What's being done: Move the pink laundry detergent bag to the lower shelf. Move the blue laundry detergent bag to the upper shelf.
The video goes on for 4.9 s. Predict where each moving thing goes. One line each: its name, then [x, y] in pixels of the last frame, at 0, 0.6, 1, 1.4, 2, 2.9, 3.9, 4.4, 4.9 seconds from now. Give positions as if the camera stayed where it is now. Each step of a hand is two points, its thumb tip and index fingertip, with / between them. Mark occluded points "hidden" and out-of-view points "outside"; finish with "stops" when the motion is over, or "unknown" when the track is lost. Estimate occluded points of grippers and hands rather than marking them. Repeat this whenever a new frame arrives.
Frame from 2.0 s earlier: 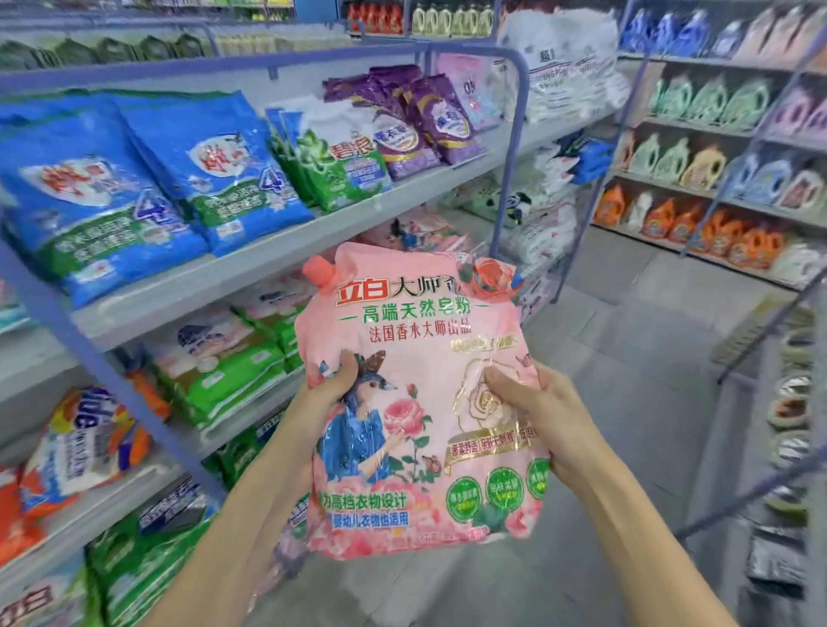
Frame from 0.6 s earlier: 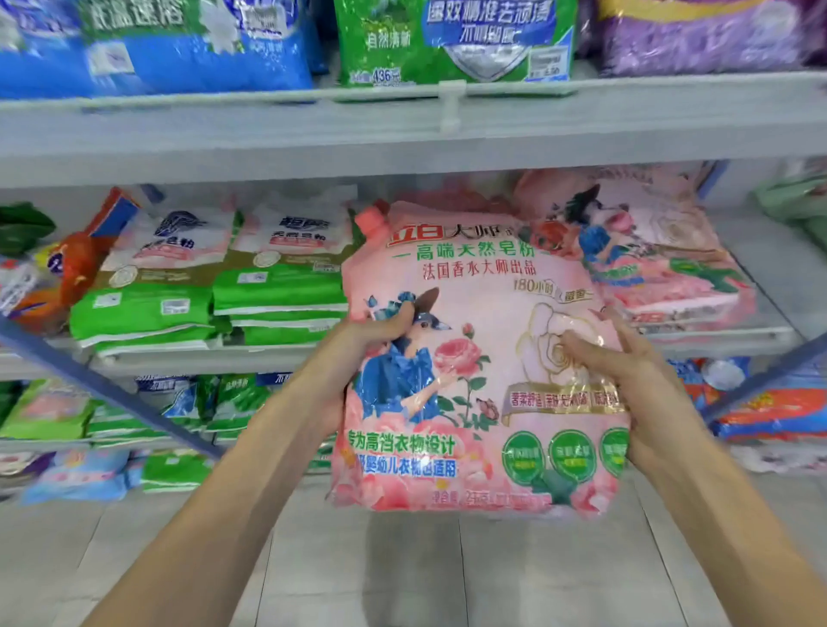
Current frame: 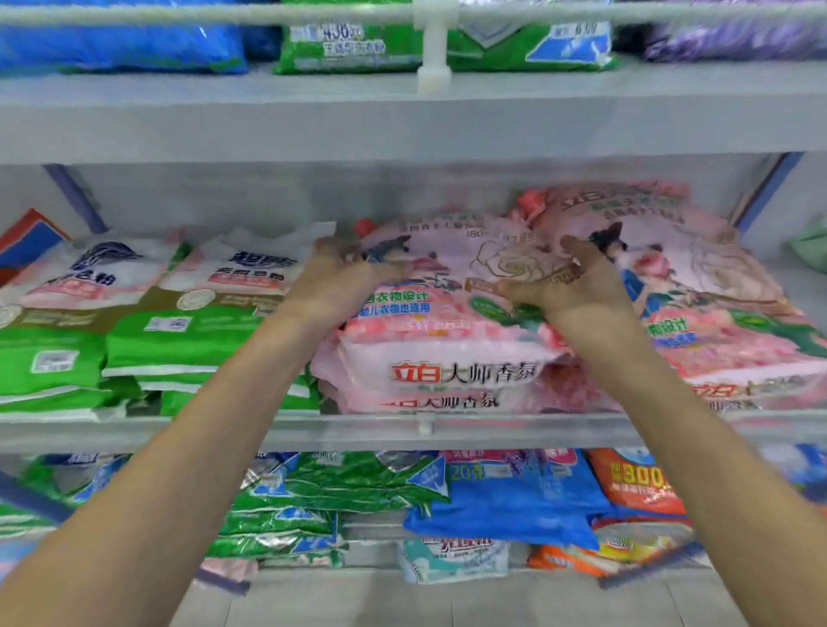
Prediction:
pink rose-print detergent pouch: [446, 304] [453, 288] [451, 276] [459, 283] [385, 289] stops
left hand: [425, 263]/[405, 251] [429, 356]/[422, 278] [427, 352]/[412, 274] [393, 385]/[363, 303] outside/[51, 571] unknown
right hand: [492, 285]/[541, 238] [477, 338]/[501, 301] [475, 339]/[502, 308] [524, 382]/[552, 312] outside/[381, 480] unknown

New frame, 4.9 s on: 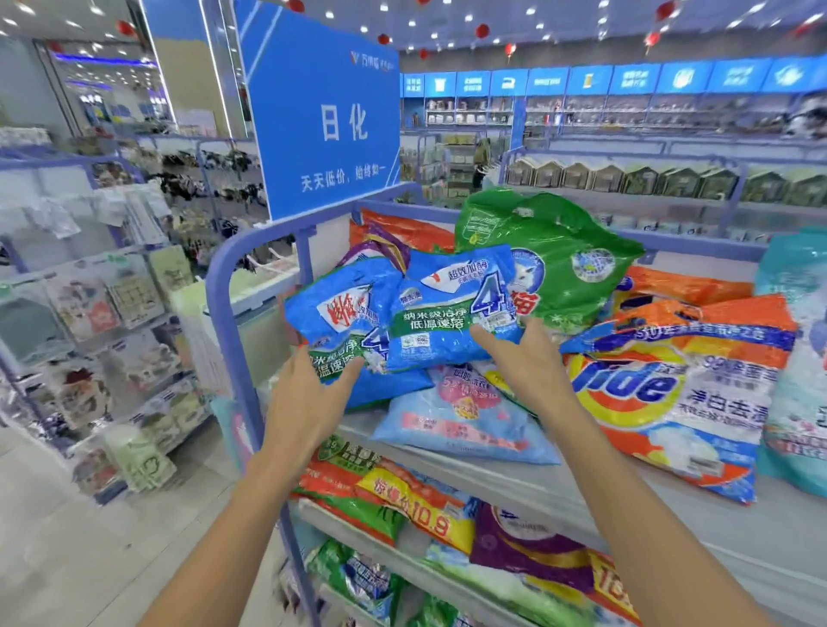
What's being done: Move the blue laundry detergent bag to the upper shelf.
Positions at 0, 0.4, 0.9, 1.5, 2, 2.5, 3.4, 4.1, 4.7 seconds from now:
blue Diao detergent bag: [346, 330] [348, 342] [346, 348] [473, 456] outside outside outside outside outside
blue Diao detergent bag: [452, 308] [447, 310] [468, 345] [677, 532] outside hidden outside outside outside
left hand: [361, 357]/[327, 348] [363, 355]/[355, 359] [347, 377]/[346, 354] [438, 404]/[459, 429] outside outside outside outside outside
right hand: [475, 326]/[512, 321] [457, 301]/[483, 329] [485, 362]/[485, 343] outside/[787, 566] unknown

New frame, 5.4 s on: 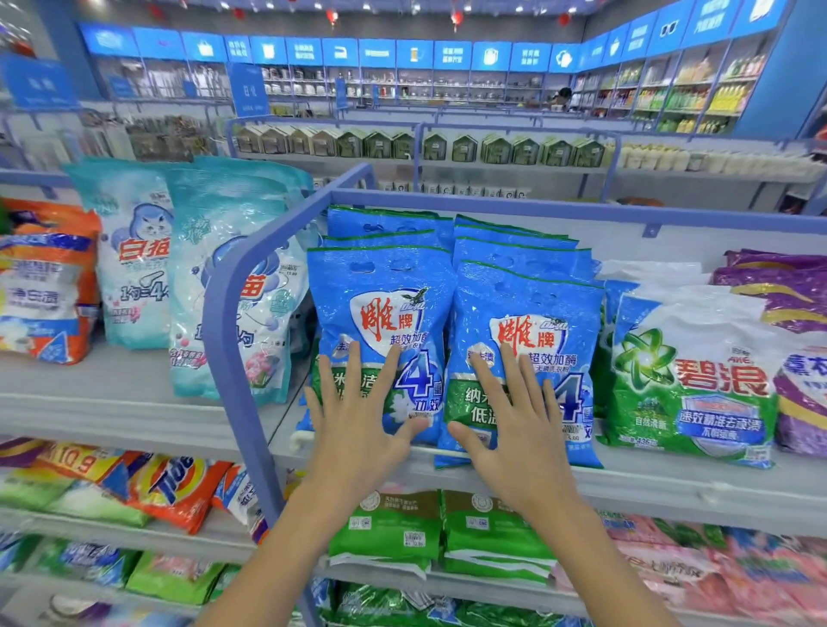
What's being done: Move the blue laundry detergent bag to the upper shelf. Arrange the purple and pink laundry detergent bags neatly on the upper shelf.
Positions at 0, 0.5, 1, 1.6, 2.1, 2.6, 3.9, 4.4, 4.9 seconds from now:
blue Diao detergent bag: [523, 365] [506, 368] stops
left hand: [427, 411]/[394, 340] [375, 486]/[347, 422] outside outside outside outside outside outside outside
right hand: [452, 418]/[479, 350] [418, 473]/[434, 417] [57, 602]/[119, 505] outside outside outside outside outside outside

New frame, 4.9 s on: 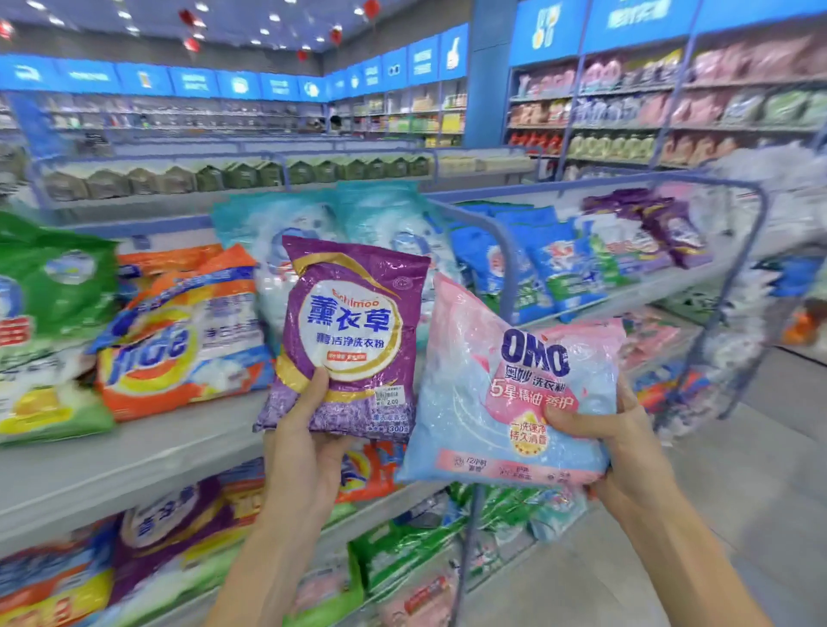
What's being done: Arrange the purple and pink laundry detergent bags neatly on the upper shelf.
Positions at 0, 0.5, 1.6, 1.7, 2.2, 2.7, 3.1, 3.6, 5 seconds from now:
purple lavender detergent bag: [346, 339] [566, 311] [754, 244] [764, 234] [735, 221] [757, 207] stops
pink and light blue OMO bag: [514, 394] [724, 369] outside outside [824, 234] [769, 221] [732, 209] [696, 222] [682, 222]
left hand: [338, 373]/[336, 356] [565, 326]/[552, 314] [756, 245]/[756, 241] [764, 239]/[773, 232] [748, 224]/[734, 221] [802, 205]/[748, 217] [785, 215]/[756, 219] [781, 217]/[766, 214] [775, 218]/[771, 214]
right hand: [555, 427]/[562, 363] [761, 394]/[768, 343] outside outside outside [793, 224]/[775, 212] [749, 215]/[737, 198] [709, 224]/[700, 217] [681, 189]/[678, 196]

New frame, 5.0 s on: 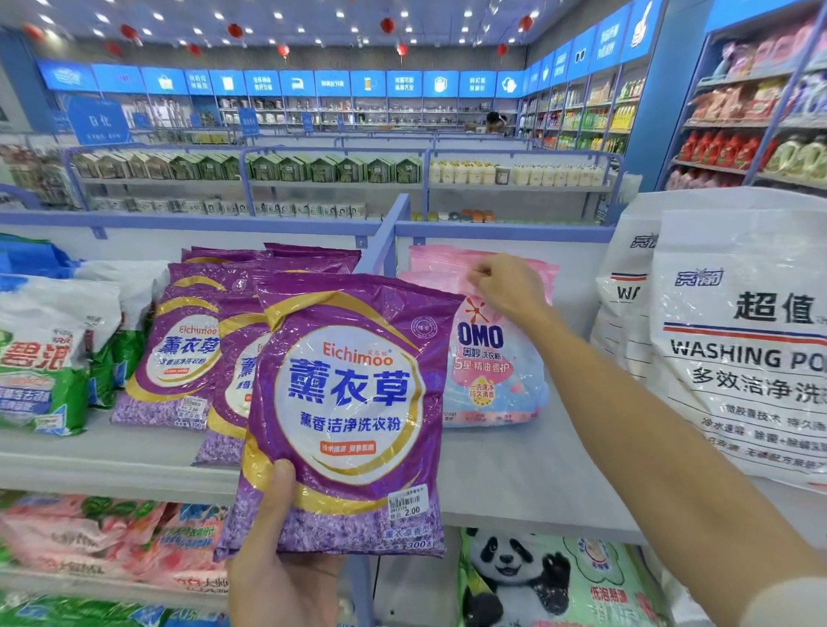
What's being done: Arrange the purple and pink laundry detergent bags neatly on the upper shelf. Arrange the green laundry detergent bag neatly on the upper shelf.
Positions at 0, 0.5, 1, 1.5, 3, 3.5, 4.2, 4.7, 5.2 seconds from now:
purple lavender detergent bag: [349, 414] [350, 409] [351, 415] [346, 417] [128, 500] [118, 367] [143, 378] [124, 374] [122, 380]
left hand: [287, 464]/[296, 442] [286, 463]/[286, 434] [292, 468]/[300, 437] [289, 470]/[283, 443] [1, 588]/[52, 558] [76, 400]/[70, 399] [91, 401]/[83, 399] [69, 425]/[86, 395] outside
right hand: [473, 273]/[472, 287] [536, 373]/[531, 395] [549, 359]/[547, 377] [420, 412]/[442, 354] [154, 538]/[174, 486] [149, 381]/[143, 377] [122, 432]/[194, 361] [139, 427]/[190, 382] [0, 534]/[64, 479]

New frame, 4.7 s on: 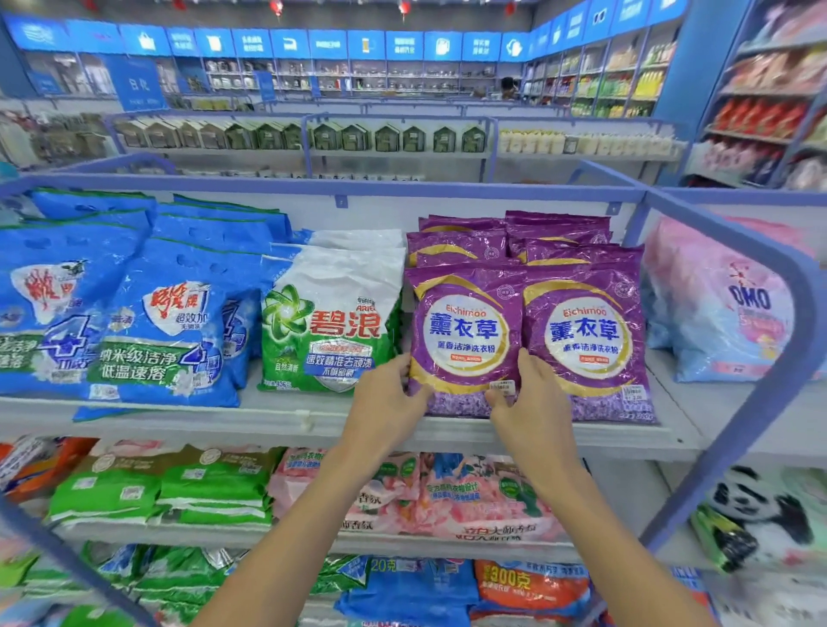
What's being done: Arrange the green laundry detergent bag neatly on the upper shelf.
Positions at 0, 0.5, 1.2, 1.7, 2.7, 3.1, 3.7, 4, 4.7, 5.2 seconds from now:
left hand: [435, 388]/[429, 359] [350, 467]/[342, 422] outside outside outside outside outside outside outside outside
right hand: [491, 389]/[524, 346] [426, 486]/[448, 437] outside outside outside outside outside outside outside outside

